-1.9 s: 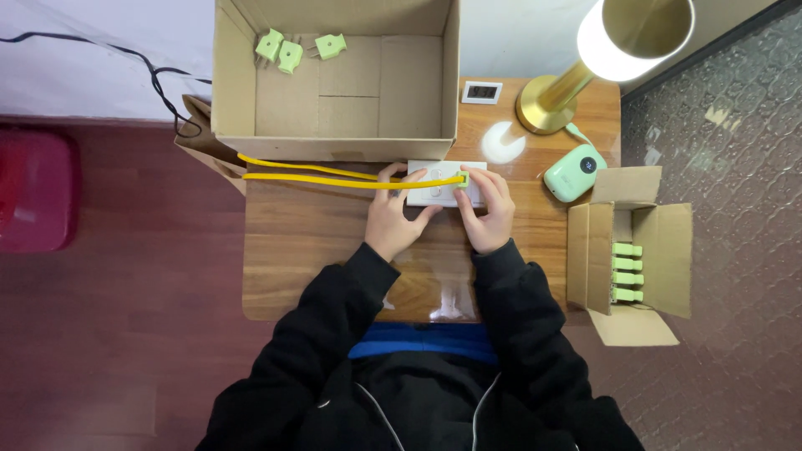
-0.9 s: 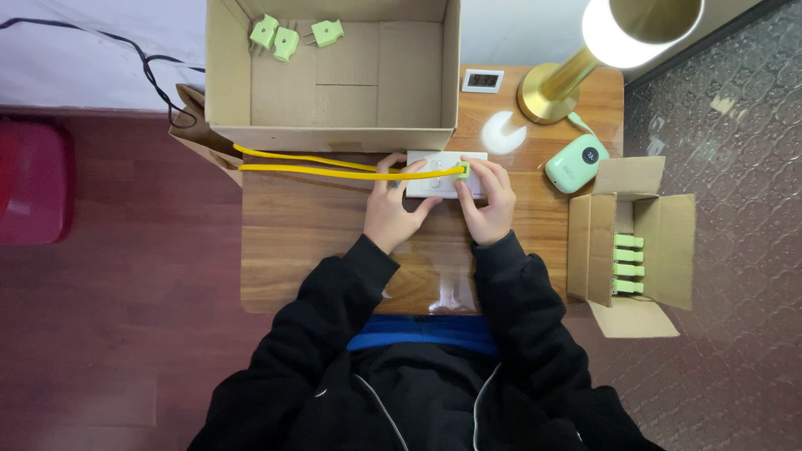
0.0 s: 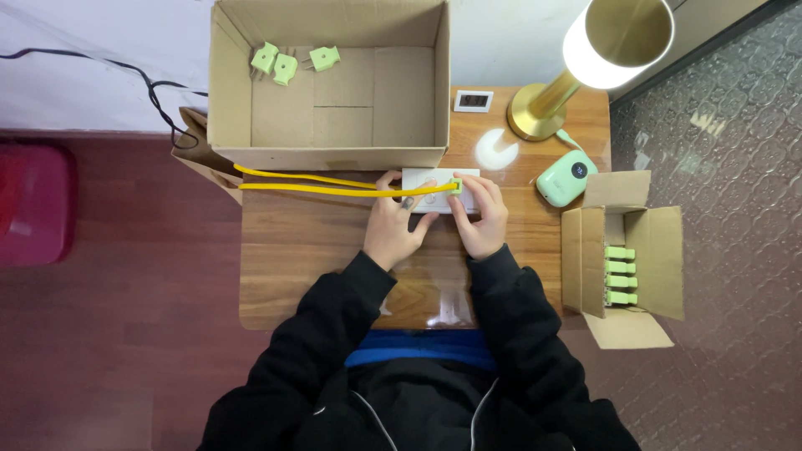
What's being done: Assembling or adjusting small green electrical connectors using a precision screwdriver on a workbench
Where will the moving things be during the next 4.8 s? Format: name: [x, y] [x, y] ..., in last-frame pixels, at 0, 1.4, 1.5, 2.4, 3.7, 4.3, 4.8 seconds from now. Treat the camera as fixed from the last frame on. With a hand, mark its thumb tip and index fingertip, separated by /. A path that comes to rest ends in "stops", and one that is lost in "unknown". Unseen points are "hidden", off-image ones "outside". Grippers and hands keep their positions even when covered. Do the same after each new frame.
green plug with yellow cable: [456, 187] [456, 188] [456, 187] [459, 187] [437, 272] [434, 254] [431, 253]
left hand: [436, 212]/[432, 180] [434, 212]/[434, 181] [435, 213]/[431, 178] [436, 213]/[423, 173] [433, 280]/[434, 269] [439, 264]/[426, 253] [439, 261]/[429, 246]
right hand: [451, 195]/[458, 177] [450, 195]/[460, 172] [451, 195]/[461, 171] [451, 192]/[450, 178] [435, 283]/[432, 260] [498, 246]/[516, 250] [507, 241]/[521, 240]

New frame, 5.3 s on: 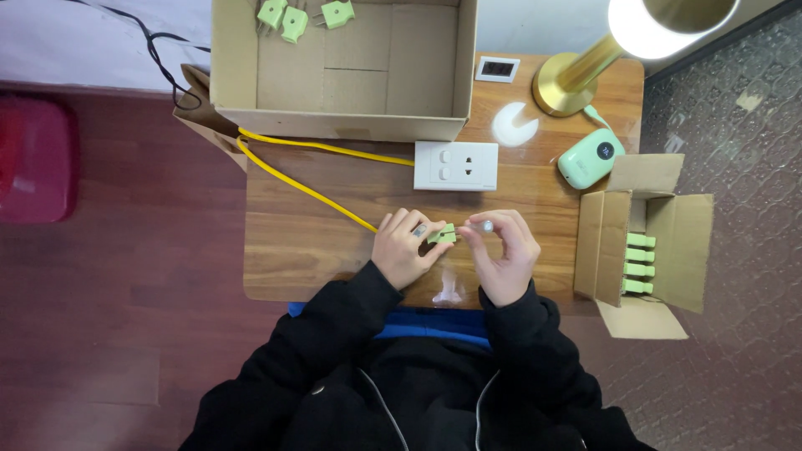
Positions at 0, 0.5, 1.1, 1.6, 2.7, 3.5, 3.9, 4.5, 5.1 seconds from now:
right hand: [460, 224]/[472, 221] [460, 220]/[470, 215] [456, 226]/[457, 228] [455, 243]/[461, 227] [467, 226]/[444, 224] [445, 247]/[464, 233] [448, 245]/[455, 224] [449, 246]/[460, 228] [446, 245]/[464, 232]

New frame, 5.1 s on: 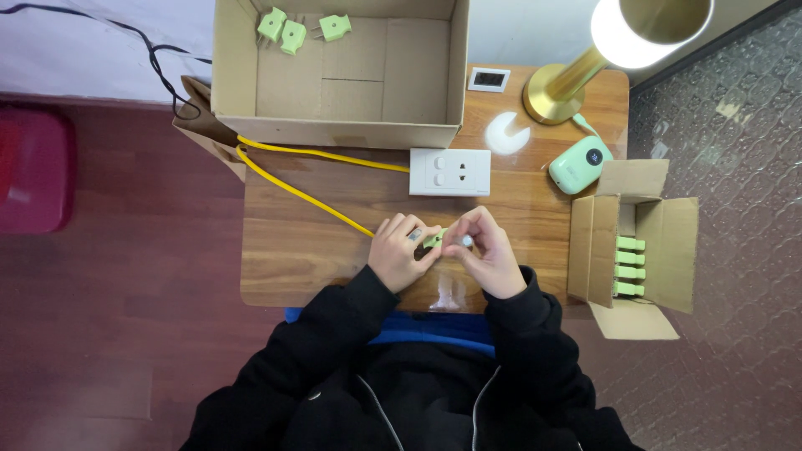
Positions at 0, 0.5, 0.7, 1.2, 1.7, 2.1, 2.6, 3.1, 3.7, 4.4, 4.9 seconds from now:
clear-handled screwdriver: [457, 241] [455, 238] [454, 239] [457, 243] [455, 234] [455, 235] [458, 232] [486, 231] [526, 213] stops
right hand: [441, 248]/[458, 235] [439, 244]/[454, 231] [438, 244]/[450, 235] [436, 253]/[454, 238] [449, 244]/[451, 224] [451, 236]/[442, 224] [449, 234]/[447, 218] [486, 230]/[487, 214] [528, 233]/[529, 226] [471, 242]/[465, 228] [446, 255]/[448, 237]

